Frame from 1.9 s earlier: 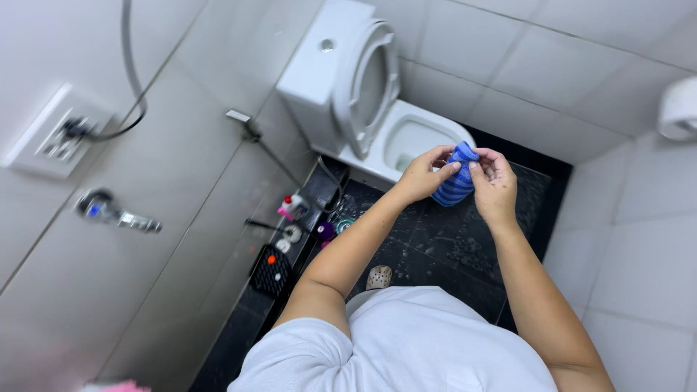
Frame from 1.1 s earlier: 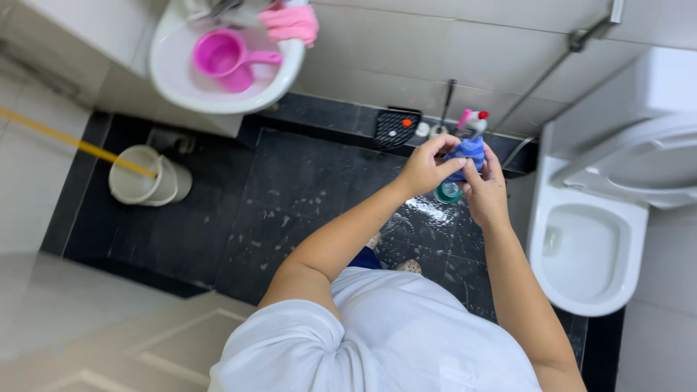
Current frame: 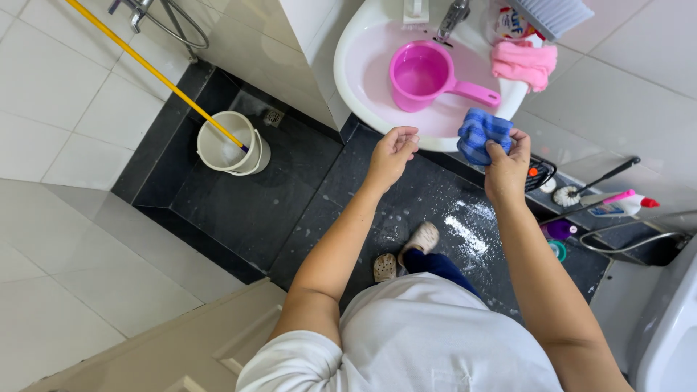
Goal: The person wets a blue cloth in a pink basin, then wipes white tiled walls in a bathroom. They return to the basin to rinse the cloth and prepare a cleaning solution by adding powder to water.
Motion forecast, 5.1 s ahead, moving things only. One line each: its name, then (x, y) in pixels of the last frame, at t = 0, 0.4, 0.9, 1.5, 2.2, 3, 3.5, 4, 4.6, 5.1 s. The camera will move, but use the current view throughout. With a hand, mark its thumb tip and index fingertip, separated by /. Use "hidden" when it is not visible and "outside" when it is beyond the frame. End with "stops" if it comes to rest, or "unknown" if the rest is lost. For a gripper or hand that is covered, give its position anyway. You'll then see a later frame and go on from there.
blue striped cloth: (482, 136) (453, 112) (454, 98) (438, 90) (434, 114) (457, 93) (472, 91) (464, 99) (448, 65) (416, 47)
pink plastic water dipper: (424, 75) (424, 75) (427, 71) (407, 63) stops
left hand: (417, 139)/(418, 131) (405, 82)/(398, 70) (398, 62)/(409, 48) (411, 66)/(414, 64) (466, 70)/(476, 74) (476, 67)/(483, 63) (477, 94)/(475, 81) (473, 54)/(469, 76) (442, 54)/(441, 50) (399, 30)/(397, 28)
right hand: (490, 141)/(507, 130) (462, 108)/(462, 93) (464, 88)/(468, 80) (448, 88)/(457, 84) (458, 89)/(465, 88) (464, 88)/(473, 81) (490, 90)/(473, 85) (481, 95)/(470, 94) (472, 52)/(466, 52) (420, 61)/(437, 57)

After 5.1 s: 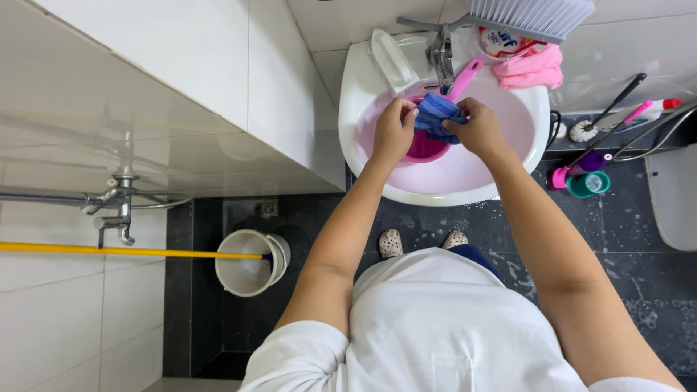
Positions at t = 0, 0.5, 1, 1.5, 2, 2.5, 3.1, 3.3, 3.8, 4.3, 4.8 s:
blue striped cloth: (438, 117) (417, 139) (421, 146) (427, 126) (429, 122) (436, 124) (425, 149) (420, 152) (431, 112) (413, 130) (417, 142)
left hand: (417, 113)/(412, 112) (416, 110)/(415, 116) (426, 120)/(429, 122) (420, 119)/(417, 111) (422, 109)/(420, 107) (416, 109)/(414, 104) (428, 122)/(427, 126) (426, 114)/(429, 114) (419, 103)/(425, 100) (398, 134)/(401, 124) (405, 132)/(406, 118)
right hand: (445, 125)/(459, 112) (407, 139)/(410, 139) (417, 157)/(411, 153) (440, 114)/(433, 114) (433, 139)/(442, 132) (463, 99)/(470, 95) (416, 149)/(407, 144) (423, 139)/(417, 136) (451, 79)/(443, 71) (420, 149)/(416, 153) (411, 146)/(414, 142)

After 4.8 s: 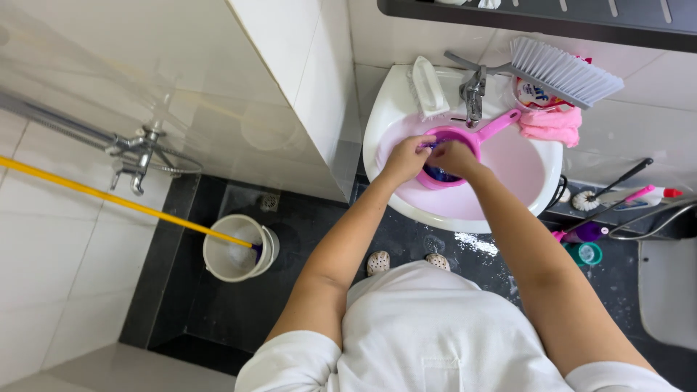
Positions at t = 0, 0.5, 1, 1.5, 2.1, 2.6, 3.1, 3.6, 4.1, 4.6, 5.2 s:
blue striped cloth: (439, 163) (467, 140) (459, 146) (462, 140) (460, 142) (417, 161) (318, 291) (220, 379) outside outside outside
left hand: (432, 149)/(435, 137) (455, 146)/(446, 135) (453, 134)/(447, 132) (477, 123)/(471, 125) (447, 105)/(458, 125) (417, 168)/(406, 159) (311, 303)/(302, 295) outside outside outside outside
right hand: (431, 166)/(434, 164) (495, 133)/(493, 133) (477, 129)/(463, 135) (467, 136)/(453, 136) (460, 133)/(452, 137) (417, 142)/(415, 124) (316, 272)/(307, 272) (198, 359)/(200, 352) outside outside outside

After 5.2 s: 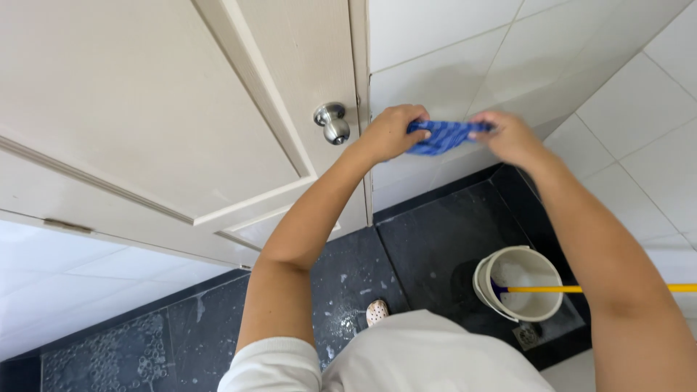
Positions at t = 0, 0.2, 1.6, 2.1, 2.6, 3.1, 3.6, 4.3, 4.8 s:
blue striped cloth: (444, 135) (452, 122) outside outside outside outside outside (457, 61) outside
left hand: (427, 134)/(424, 125) (433, 121)/(425, 112) unknown
right hand: (469, 137)/(469, 127) (504, 98)/(502, 90) (539, 2)/outside outside outside outside outside (462, 75)/(476, 37) outside

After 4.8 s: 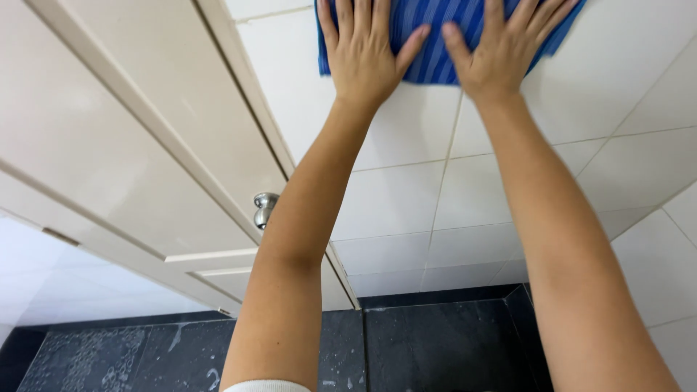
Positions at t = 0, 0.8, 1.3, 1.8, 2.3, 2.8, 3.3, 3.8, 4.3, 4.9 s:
blue striped cloth: (436, 33) (555, 89) (470, 150) (547, 25) outside outside (649, 134) (522, 166) (450, 143) (651, 102)
left hand: (424, 30)/outside (540, 101)/(549, 48) (445, 159)/(463, 130) (511, 67)/outside outside outside (627, 137)/(678, 108) (492, 175)/(522, 147) (425, 171)/(424, 137) (604, 130)/(639, 81)
right hand: (454, 36)/outside (550, 104)/(602, 71) (475, 159)/(518, 136) (536, 33)/outside outside outside (647, 136)/(695, 133) (511, 168)/(557, 163) (425, 158)/(489, 118) (651, 104)/outside

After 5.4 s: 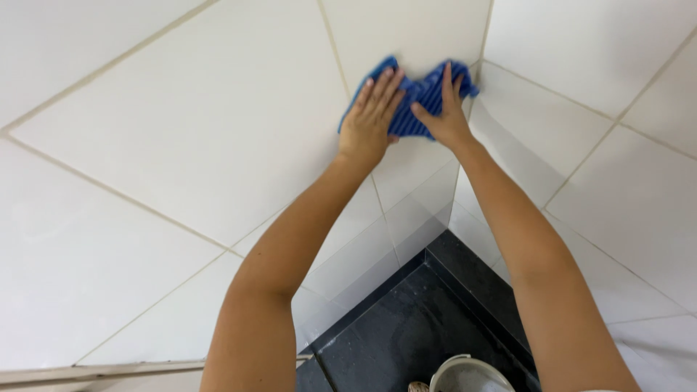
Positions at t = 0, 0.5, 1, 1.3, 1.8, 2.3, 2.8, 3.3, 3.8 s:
blue striped cloth: (414, 101) (422, 17) (435, 145) (390, 198) (299, 191) (267, 274) (140, 316) (207, 301) (299, 305)
right hand: (412, 106)/(452, 62) (433, 15)/outside (423, 161)/(461, 117) (379, 214)/(417, 182) (299, 212)/(334, 167) (266, 288)/(282, 248) (168, 314)/(150, 281) (221, 311)/(204, 283) (302, 308)/(309, 291)

